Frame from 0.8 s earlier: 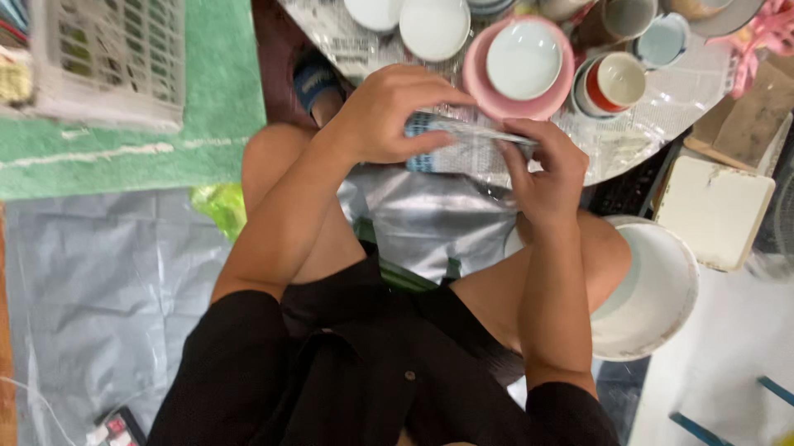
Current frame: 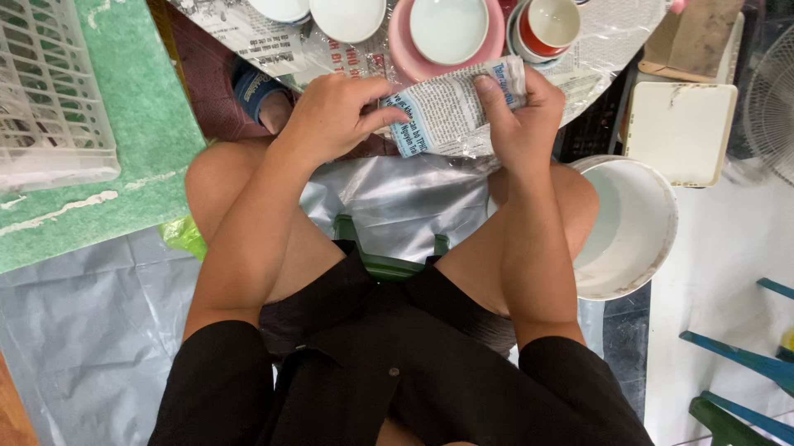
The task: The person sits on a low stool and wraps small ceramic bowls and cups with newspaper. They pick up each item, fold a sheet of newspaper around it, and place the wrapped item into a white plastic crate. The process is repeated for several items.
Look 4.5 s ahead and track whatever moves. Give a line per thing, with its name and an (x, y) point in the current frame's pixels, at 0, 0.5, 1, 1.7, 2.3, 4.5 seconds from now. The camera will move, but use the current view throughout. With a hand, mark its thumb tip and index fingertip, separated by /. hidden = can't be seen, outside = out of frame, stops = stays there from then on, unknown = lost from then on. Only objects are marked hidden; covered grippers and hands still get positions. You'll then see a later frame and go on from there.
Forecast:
newspaper-wrapped small dish: (452, 108) (434, 131) (424, 109) (424, 103) (410, 114) hidden
left hand: (409, 123)/(377, 110) (413, 132)/(406, 111) (411, 107)/(414, 82) (390, 86)/(409, 64) (405, 88)/(400, 79) unknown
right hand: (474, 81)/(478, 78) (448, 107)/(459, 98) (430, 103)/(430, 83) (427, 99)/(428, 90) (419, 99)/(421, 92) (187, 298)/(157, 283)

